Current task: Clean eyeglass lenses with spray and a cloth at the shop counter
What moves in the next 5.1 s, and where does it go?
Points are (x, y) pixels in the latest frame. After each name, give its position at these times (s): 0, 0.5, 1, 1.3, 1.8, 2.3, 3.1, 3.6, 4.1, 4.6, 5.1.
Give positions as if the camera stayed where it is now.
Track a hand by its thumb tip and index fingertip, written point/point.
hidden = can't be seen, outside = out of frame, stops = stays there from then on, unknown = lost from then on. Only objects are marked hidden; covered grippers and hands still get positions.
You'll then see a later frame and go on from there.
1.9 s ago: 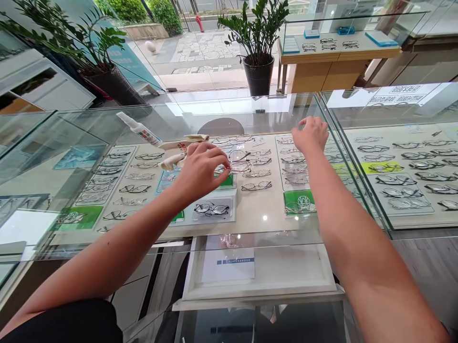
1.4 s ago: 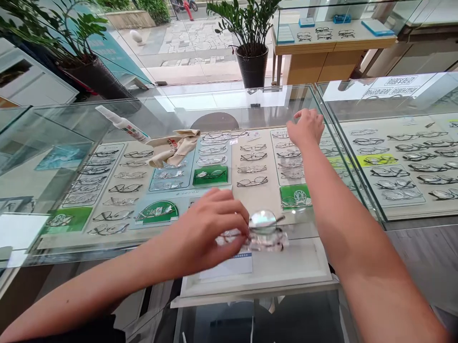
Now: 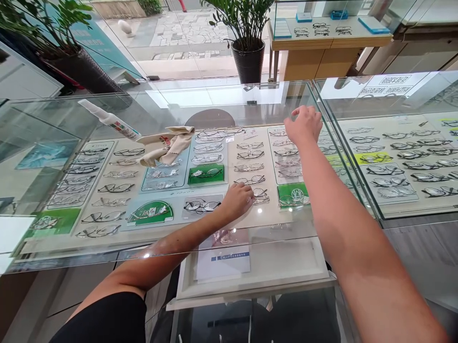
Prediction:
thin round wire-frame eyeglasses: (258, 194) (257, 192) (258, 193) (258, 192) (258, 193) (256, 196) (248, 191) (251, 192) (253, 191) (257, 183) (257, 183)
left hand: (252, 198)/(251, 200) (252, 199)/(252, 200) (253, 200)/(253, 202) (253, 201)/(252, 204) (256, 201)/(253, 199) (246, 192)/(253, 193) (246, 185)/(251, 190) (249, 185)/(255, 192) (249, 190)/(255, 194) (246, 185)/(252, 187) (248, 185)/(253, 188)

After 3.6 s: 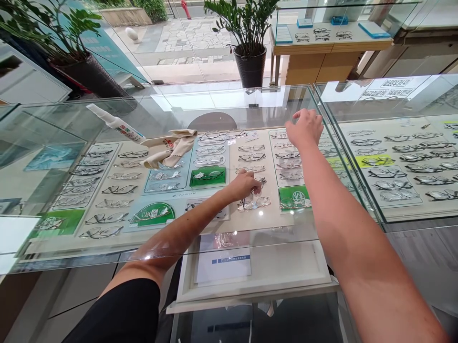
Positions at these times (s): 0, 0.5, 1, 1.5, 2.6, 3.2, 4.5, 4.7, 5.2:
thin round wire-frame eyeglasses: (252, 194) (255, 193) (258, 186) (258, 185) (254, 186) (254, 186) (258, 196) (258, 192) (253, 193)
left hand: (250, 188)/(256, 194) (250, 192)/(256, 196) (247, 188)/(254, 189) (249, 188)/(254, 190) (255, 208)/(254, 204) (254, 207)/(253, 203) (252, 198)/(252, 200) (251, 195)/(252, 197) (253, 192)/(247, 192)

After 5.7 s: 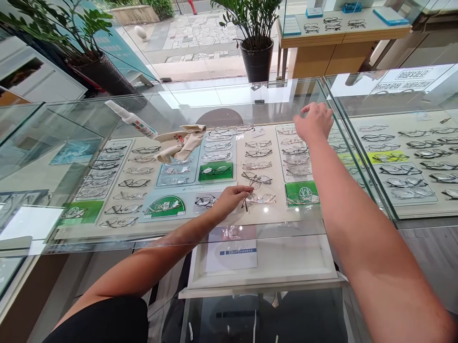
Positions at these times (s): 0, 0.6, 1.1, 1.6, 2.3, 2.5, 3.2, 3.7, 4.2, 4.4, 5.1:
thin round wire-frame eyeglasses: (250, 189) (254, 192) (257, 185) (261, 190) (264, 186) (264, 186) (264, 186) (264, 186) (264, 187) (264, 192) (260, 196)
pale clear-frame eyeglasses: (261, 199) (261, 199) (261, 199) (261, 199) (261, 199) (261, 199) (266, 199) (267, 206) (260, 209) stops
left hand: (249, 194)/(254, 190) (255, 193)/(252, 190) (255, 189)/(254, 181) (258, 195)/(258, 188) (260, 188)/(261, 192) (260, 184)/(262, 188) (260, 200)/(260, 200) (261, 213)/(259, 216) (258, 190)/(259, 191) (258, 192)/(257, 195) (257, 179)/(257, 181)

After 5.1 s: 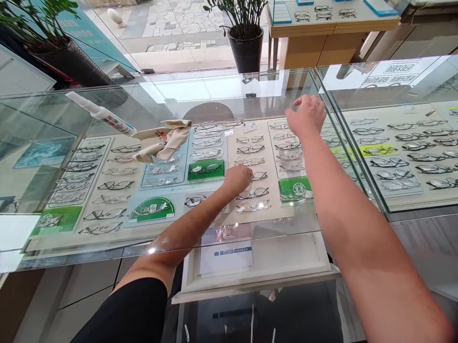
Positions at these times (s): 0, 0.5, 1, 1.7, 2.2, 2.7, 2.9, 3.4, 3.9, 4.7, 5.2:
left hand: (249, 177)/(251, 179) (249, 164)/(250, 161) (251, 154)/(252, 153) (255, 161)/(257, 155) (191, 271)/(199, 264) (158, 327)/(173, 309) (157, 333)/(169, 317) (59, 226)/(44, 207) (62, 210)/(38, 199) (54, 213)/(35, 204) (59, 210)/(34, 202)
right hand: (288, 104)/(294, 107) (288, 104)/(294, 108) (287, 101)/(293, 107) (289, 101)/(295, 107) (292, 110)/(297, 109) (290, 128)/(290, 128) (285, 159)/(286, 156) (219, 299)/(225, 287) (221, 154)/(227, 148) (195, 173)/(196, 144) outside/(227, 278)

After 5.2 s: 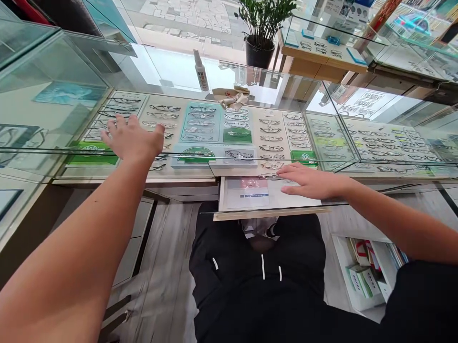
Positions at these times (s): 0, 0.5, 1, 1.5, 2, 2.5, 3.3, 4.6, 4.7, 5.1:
pale clear-frame eyeglasses: (272, 176) (271, 166) stops
dark-frame eyeglasses: (272, 157) (272, 157) (272, 157) (272, 157) (269, 149) stops
left hand: (162, 123)/(132, 117) (161, 124)/(133, 117) (161, 123)/(133, 117) (160, 123)/(133, 117) (159, 122)/(132, 117) (158, 120)/(129, 115) (157, 117)/(125, 111) (156, 111)/(123, 110) stops
right hand: (281, 189)/(274, 179) (272, 165)/(272, 163) (272, 161)/(272, 161) (273, 162)/(273, 162) (274, 150)/(274, 148) (271, 148)/(272, 147) (271, 142)/(271, 142) (271, 132)/(269, 132) stops

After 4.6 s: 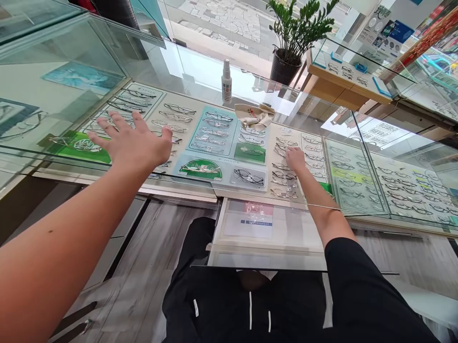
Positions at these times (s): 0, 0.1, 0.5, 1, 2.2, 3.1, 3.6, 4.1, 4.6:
right hand: (287, 155)/(285, 153) (287, 154)/(285, 153) (289, 155)/(286, 153) (293, 153)/(292, 155) (289, 155)/(288, 151) (286, 161)/(285, 163) (286, 177)/(286, 175) (284, 170)/(284, 168) (286, 186)/(287, 183)

